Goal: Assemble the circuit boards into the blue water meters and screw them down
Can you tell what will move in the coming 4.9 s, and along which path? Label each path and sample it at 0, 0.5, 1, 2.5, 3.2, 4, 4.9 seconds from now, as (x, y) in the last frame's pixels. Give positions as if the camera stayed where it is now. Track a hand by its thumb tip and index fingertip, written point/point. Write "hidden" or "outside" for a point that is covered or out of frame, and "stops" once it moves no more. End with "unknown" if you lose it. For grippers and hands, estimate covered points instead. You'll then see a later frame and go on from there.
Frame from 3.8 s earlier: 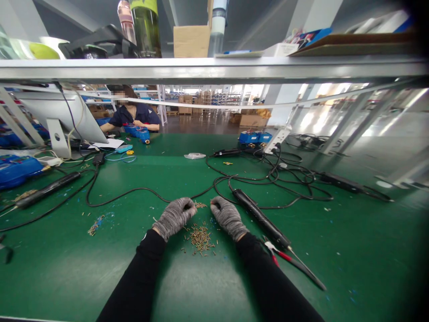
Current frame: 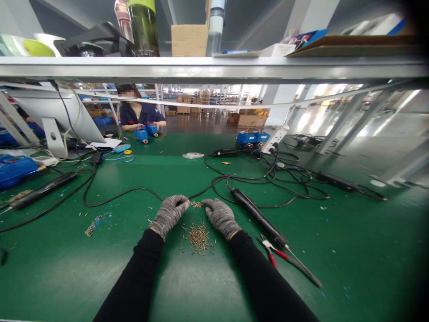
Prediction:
left hand: (189, 203)/(190, 204) (188, 204)/(189, 206) (194, 209)/(193, 207) (193, 209)/(193, 208) (199, 210)/(198, 210) (189, 197)/(188, 196) (193, 208)/(194, 204)
right hand: (207, 208)/(203, 202) (206, 206)/(207, 206) (206, 205)/(205, 208) (205, 215)/(204, 216) (210, 206)/(208, 208) (204, 209)/(202, 206) (205, 207)/(204, 211)

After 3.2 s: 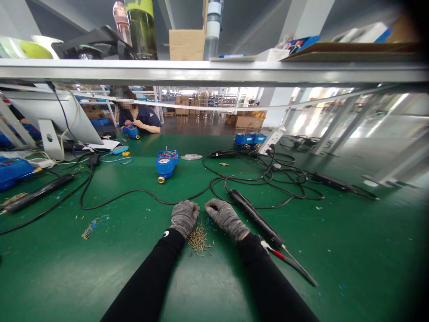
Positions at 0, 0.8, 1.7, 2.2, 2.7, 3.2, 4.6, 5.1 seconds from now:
left hand: (198, 211)/(197, 212) (188, 198)/(187, 197) (191, 210)/(192, 205) (197, 217)/(194, 218) (186, 199)/(186, 200) (188, 200)/(187, 202) (194, 211)/(194, 206) (197, 213)/(195, 215)

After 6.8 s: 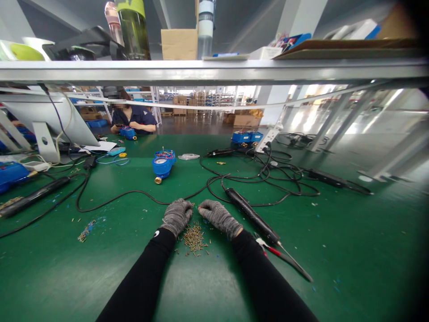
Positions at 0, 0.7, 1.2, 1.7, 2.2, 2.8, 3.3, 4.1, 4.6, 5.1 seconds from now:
left hand: (191, 212)/(192, 207) (184, 200)/(185, 201) (183, 200)/(183, 201) (183, 201)/(183, 201) (183, 201)/(183, 201) (183, 202)/(184, 204) (191, 215)/(193, 205) (187, 203)/(189, 202) (175, 193)/(177, 193) (179, 198)/(180, 197)
right hand: (200, 209)/(199, 211) (199, 210)/(194, 204) (198, 208)/(201, 207) (200, 208)/(200, 212) (199, 211)/(195, 207) (199, 215)/(199, 217) (202, 209)/(200, 209) (202, 209)/(199, 205) (195, 211)/(197, 206) (199, 216)/(200, 217)

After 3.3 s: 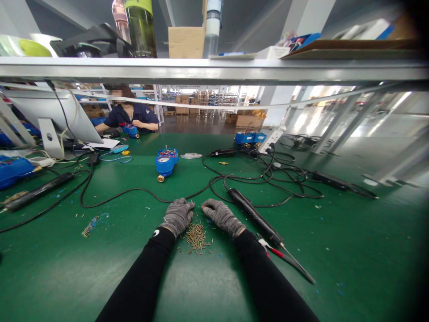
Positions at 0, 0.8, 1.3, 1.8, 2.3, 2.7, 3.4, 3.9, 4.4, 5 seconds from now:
left hand: (193, 213)/(195, 204) (190, 202)/(191, 201) (178, 191)/(179, 192) (182, 196)/(183, 195) (188, 215)/(197, 207) (183, 209)/(185, 203) (188, 207)/(188, 208) (182, 201)/(183, 202) (185, 209)/(186, 203) (186, 210)/(188, 205)
right hand: (204, 208)/(202, 208) (204, 208)/(201, 205) (197, 210)/(199, 205) (201, 215)/(202, 217) (206, 209)/(202, 209) (204, 209)/(200, 207) (197, 206)/(199, 206) (192, 207)/(194, 204) (197, 206)/(199, 203) (198, 212)/(197, 212)

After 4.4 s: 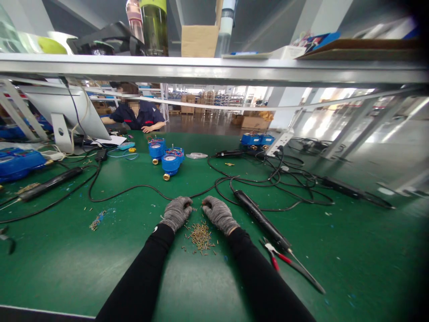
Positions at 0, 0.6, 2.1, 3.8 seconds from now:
left hand: (190, 208)/(191, 203) (191, 210)/(193, 204) (185, 193)/(186, 194) (225, 270)/(201, 221)
right hand: (202, 206)/(204, 204) (203, 212)/(202, 212) (195, 205)/(197, 206) (235, 209)/(232, 205)

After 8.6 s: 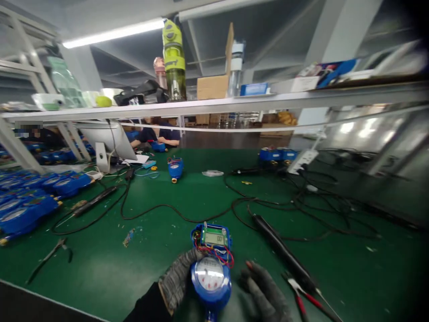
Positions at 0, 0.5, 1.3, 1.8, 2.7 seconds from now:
blue water meter: (211, 273) (223, 302) (223, 289) stops
green circuit board with LCD: (214, 237) (226, 258) (225, 246) (222, 227) (227, 233)
left hand: (205, 252)/(219, 251) (219, 287)/(216, 268) (201, 249)/(203, 229) (218, 227)/(225, 222) (219, 244)/(227, 241)
right hand: (251, 288)/(249, 271) (246, 277)/(238, 250) (236, 266)/(233, 230) (229, 246)/(234, 219) (228, 251)/(238, 225)

